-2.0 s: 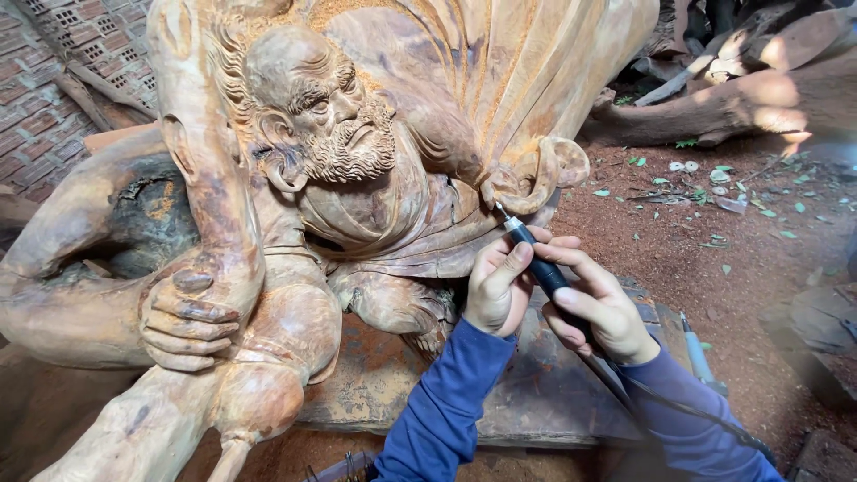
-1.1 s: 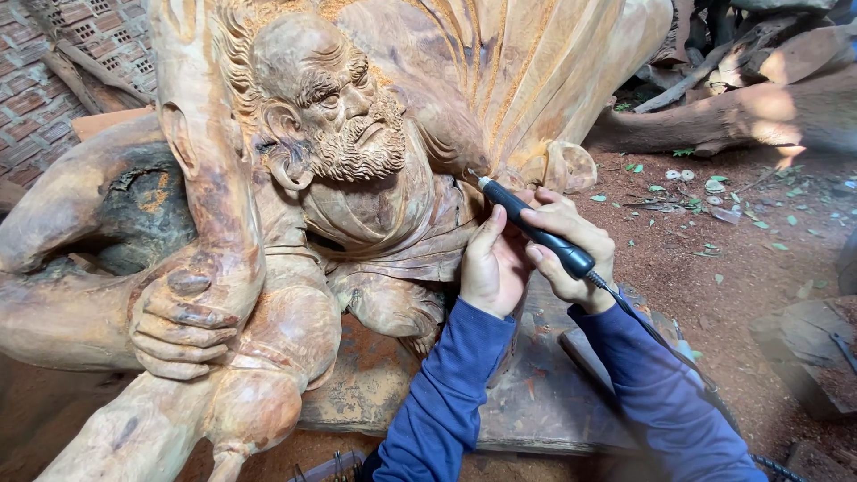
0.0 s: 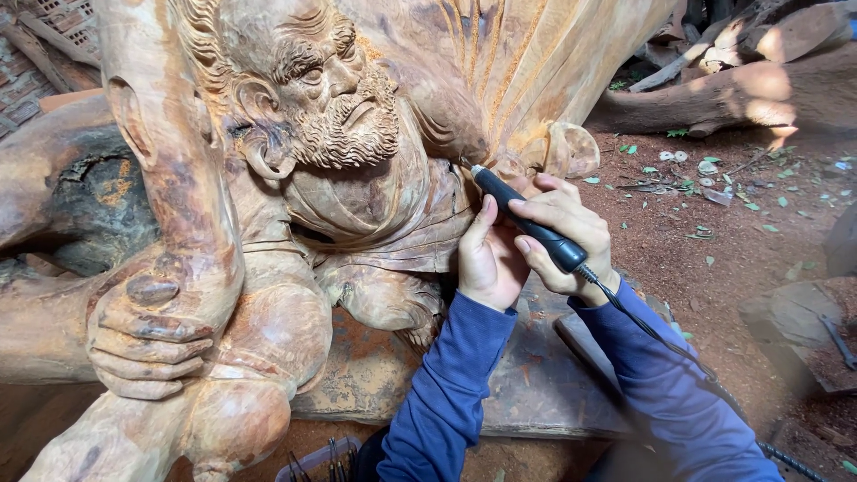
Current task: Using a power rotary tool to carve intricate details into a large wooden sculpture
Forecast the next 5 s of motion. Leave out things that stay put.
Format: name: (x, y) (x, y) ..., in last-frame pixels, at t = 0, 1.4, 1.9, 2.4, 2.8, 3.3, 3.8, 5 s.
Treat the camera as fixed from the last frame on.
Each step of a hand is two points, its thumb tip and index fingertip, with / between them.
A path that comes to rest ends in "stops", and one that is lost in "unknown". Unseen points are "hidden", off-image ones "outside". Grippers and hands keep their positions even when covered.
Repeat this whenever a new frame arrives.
black corded rotary carving tool: (529, 220) (541, 232) (526, 224) (520, 222) (521, 222) (524, 219) (530, 216) (538, 224)
left hand: (489, 187)/(519, 179) (493, 194)/(523, 179) (479, 189)/(509, 179) (474, 185)/(505, 175) (474, 184)/(505, 174) (479, 181)/(509, 171) (482, 181)/(512, 171) (500, 204)/(510, 186)
right hand: (516, 240)/(512, 206) (521, 247)/(521, 214) (497, 225)/(491, 196) (492, 223)/(487, 196) (494, 224)/(489, 196) (497, 221)/(494, 193) (503, 219)/(503, 190) (530, 237)/(532, 198)

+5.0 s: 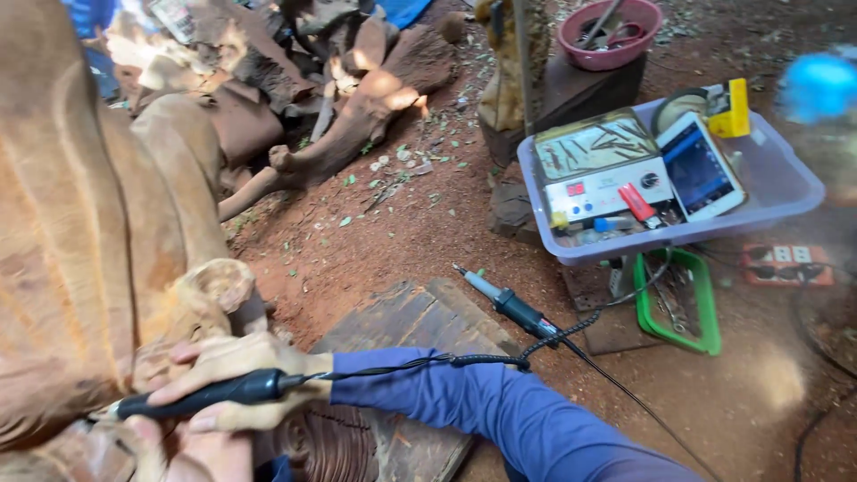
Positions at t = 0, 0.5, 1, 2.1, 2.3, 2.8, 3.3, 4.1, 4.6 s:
black corded rotary carving tool: (204, 396) (198, 395) (205, 392) (165, 399) (169, 400) (169, 401) (175, 401) (187, 387) (177, 386)
right hand: (198, 422)/(160, 396) (190, 430)/(155, 405) (195, 426)/(156, 404) (151, 428)/(119, 409) (155, 427)/(122, 408) (153, 425)/(124, 407) (140, 437)/(116, 423) (148, 422)/(127, 408) (143, 413)/(125, 394)

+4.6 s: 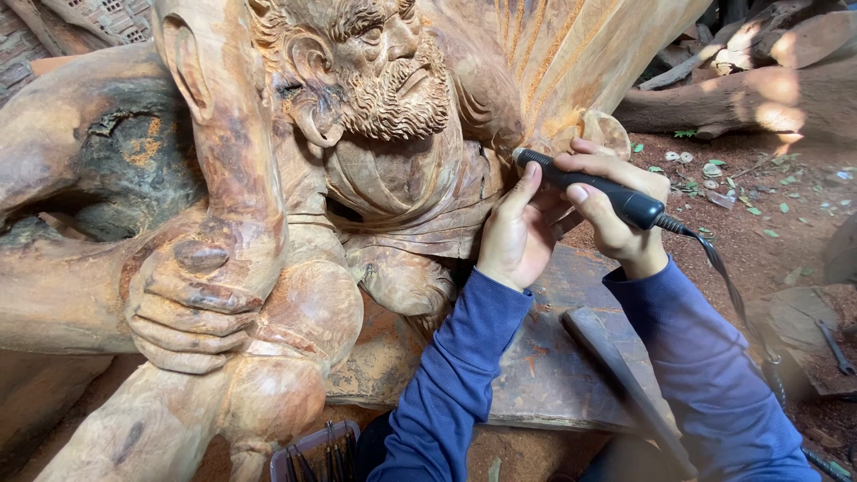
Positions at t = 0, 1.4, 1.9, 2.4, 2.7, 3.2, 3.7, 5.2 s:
black corded rotary carving tool: (591, 189) (604, 177) (608, 207) (560, 256) (531, 211) (511, 176) (512, 177) (517, 186)
left hand: (535, 161)/(562, 160) (549, 159)/(563, 168) (565, 165)/(585, 163) (536, 207)/(567, 202) (513, 177)/(532, 167) (497, 155)/(515, 150) (496, 155)/(513, 149) (502, 162)/(516, 152)
right hand: (570, 185)/(564, 162) (596, 180)/(583, 152) (599, 224)/(589, 179) (549, 280)/(552, 230) (534, 240)/(527, 187) (507, 205)/(509, 156) (509, 207)/(510, 157) (513, 211)/(514, 163)

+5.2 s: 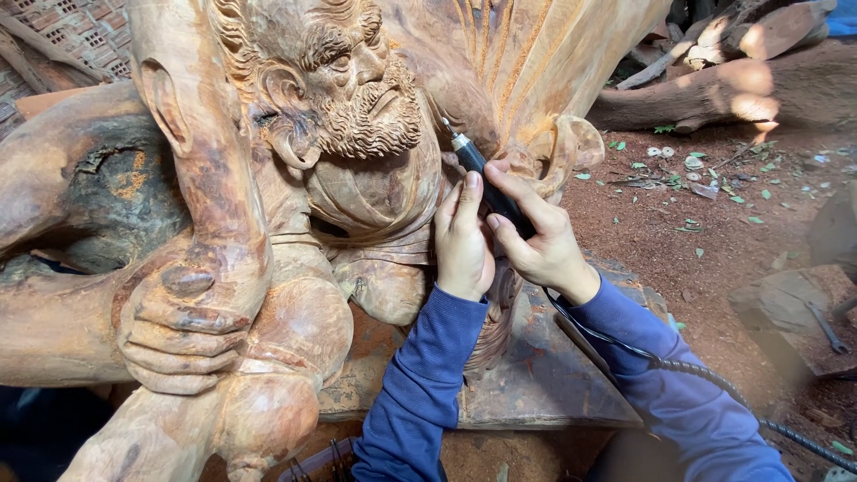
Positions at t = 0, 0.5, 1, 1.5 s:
black corded rotary carving tool: (494, 191) (497, 192) (500, 194) (567, 282)
left hand: (478, 169)/(492, 159) (482, 173)/(496, 162) (486, 173)/(500, 166) (554, 256)/(563, 244)
right hand: (493, 216)/(489, 170) (497, 219)/(492, 172) (499, 220)/(495, 174) (557, 306)/(567, 260)

